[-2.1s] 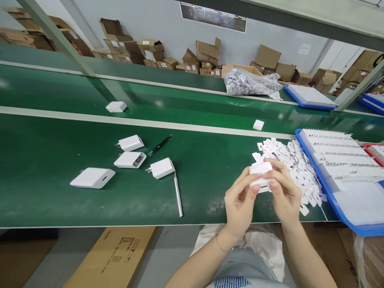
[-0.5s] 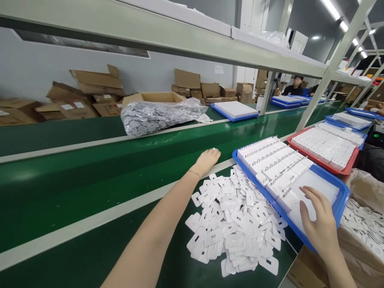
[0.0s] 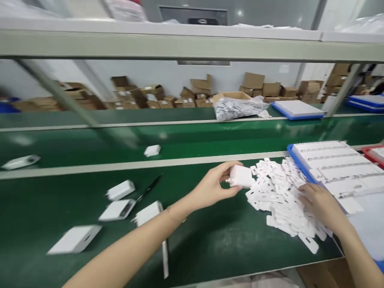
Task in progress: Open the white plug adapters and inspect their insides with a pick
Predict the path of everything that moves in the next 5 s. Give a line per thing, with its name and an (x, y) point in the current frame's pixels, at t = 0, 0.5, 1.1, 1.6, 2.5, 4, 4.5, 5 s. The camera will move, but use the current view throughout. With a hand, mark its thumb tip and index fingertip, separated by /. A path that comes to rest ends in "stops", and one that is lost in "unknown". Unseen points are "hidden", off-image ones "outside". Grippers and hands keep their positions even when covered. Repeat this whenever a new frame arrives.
white plug adapter: (241, 177) outside (208, 275) (217, 274) (236, 251) hidden (347, 201) (353, 204)
white plug adapter: (152, 150) (152, 150) (152, 150) (152, 150) (152, 150) (152, 150) (234, 143) (225, 150)
white slotted end cap: hidden (229, 275) (230, 257) (233, 260) (244, 250) hidden hidden hidden
left hand: (242, 185)/(243, 168) outside/(230, 263) (211, 263)/(239, 257) (219, 255)/(240, 261) (234, 249)/(238, 229) (264, 215)/(267, 196) (238, 147)/(232, 143) (228, 152)/(223, 144)
right hand: (302, 194)/(298, 194) (253, 263)/outside (245, 263)/(213, 270) (239, 277)/(209, 270) (246, 255)/(228, 245) unknown

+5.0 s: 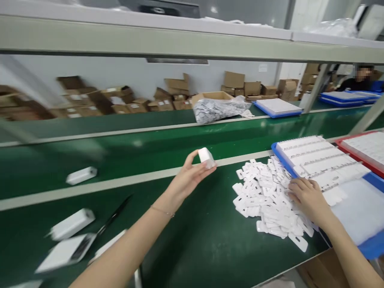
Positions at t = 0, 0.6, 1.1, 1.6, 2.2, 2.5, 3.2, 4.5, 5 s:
white plug adapter: (206, 158) outside outside hidden outside hidden outside (332, 196) (345, 191)
white plug adapter: (82, 175) (82, 175) (82, 175) (82, 175) (82, 175) (82, 175) (82, 175) (189, 157) (212, 184)
white slotted end cap: hidden (263, 216) outside outside outside outside hidden hidden hidden
left hand: (210, 160)/(204, 150) outside outside/(212, 282) outside outside/(211, 256) outside/(202, 271) outside/(269, 259) (196, 152)/(189, 153) (218, 204)/(218, 180)
right hand: (290, 190)/(287, 191) (261, 211)/(251, 204) outside/(203, 257) outside/(199, 263) outside/(215, 280) outside (286, 265)/(261, 228) (340, 186)/(340, 182) (303, 191)/(295, 182)

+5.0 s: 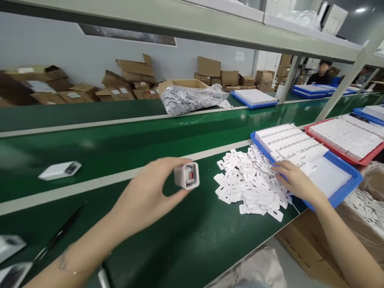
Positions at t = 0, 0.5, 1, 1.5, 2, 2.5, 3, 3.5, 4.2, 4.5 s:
white plug adapter: (187, 176) hidden (167, 285) outside outside outside outside outside outside outside
white slotted end cap: hidden hidden (238, 228) (221, 246) (189, 280) (184, 287) (184, 278) (177, 266) (184, 270) hidden
left hand: (195, 195)/(194, 171) outside/(178, 258) (204, 251)/(195, 233) (202, 280)/(188, 247) outside/(189, 245) outside/(177, 269) outside (195, 277)/(168, 246) (176, 278)/(181, 233) outside/(186, 245)
right hand: (278, 173)/(272, 166) (258, 165)/(255, 163) (247, 217)/(241, 209) (236, 216)/(231, 217) (186, 287)/outside outside/(178, 263) (173, 275)/(170, 266) (177, 255)/(171, 239) (193, 254)/(176, 250) (194, 270)/(167, 285)

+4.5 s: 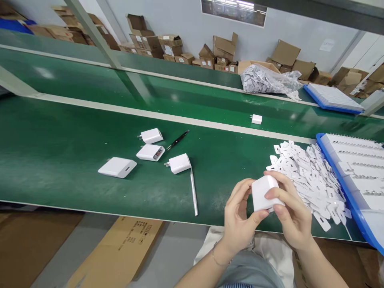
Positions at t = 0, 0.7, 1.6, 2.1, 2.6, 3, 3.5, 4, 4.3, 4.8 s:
white plug adapter: (266, 194) hidden outside hidden hidden hidden hidden hidden hidden hidden
white plug adapter: (257, 119) (257, 119) (270, 129) (261, 169) (243, 189) (261, 195) (262, 193) (267, 187) (275, 181) (275, 195)
white slotted end cap: hidden hidden hidden hidden hidden (295, 213) (276, 199) (283, 194) (291, 196) (295, 217)
left hand: (269, 211)/(260, 186) (286, 178)/(284, 183) (292, 128)/(285, 124) (295, 188)/(291, 156) (272, 225)/(264, 188) (283, 220)/(276, 189) (282, 213)/(279, 185) (287, 214)/(274, 176) (291, 204)/(278, 176) (295, 222)/(284, 187)

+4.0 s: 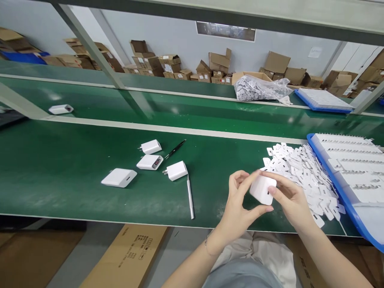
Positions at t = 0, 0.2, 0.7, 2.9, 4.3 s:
white plug adapter: (263, 190) (270, 182) (270, 195) hidden hidden
white plug adapter: (176, 170) (176, 170) (176, 170) (184, 168) (252, 194)
white slotted end cap: (268, 191) (274, 192) (274, 209) hidden hidden
left hand: (273, 209)/(261, 175) (272, 198)/(264, 175) (275, 214)/(267, 184) (195, 171)/(186, 161) (253, 204)/(254, 175)
right hand: (265, 188)/(260, 176) (273, 190)/(274, 178) (277, 206)/(266, 182) unknown

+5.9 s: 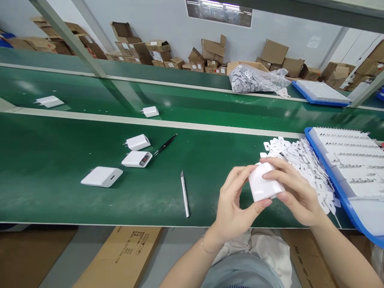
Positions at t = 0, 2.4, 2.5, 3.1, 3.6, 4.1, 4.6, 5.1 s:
white plug adapter: (151, 111) (222, 124) (237, 140) (242, 202) (243, 189) (245, 188) (250, 185) (267, 192)
white slotted end cap: hidden hidden hidden hidden (278, 151) (250, 187) (258, 189) hidden
left hand: (273, 200)/(262, 168) (226, 129)/(223, 117) (238, 147)/(236, 129) (251, 214)/(244, 182) (251, 201)/(243, 179) (253, 198)/(249, 174) (257, 203)/(250, 174) (268, 210)/(260, 178)
right hand: (273, 194)/(259, 180) (323, 155)/(313, 149) (297, 154)/(291, 150) (273, 151)/(270, 153) (268, 149)/(271, 155) (250, 183)/(241, 180) (253, 189)/(247, 170) (280, 207)/(267, 176)

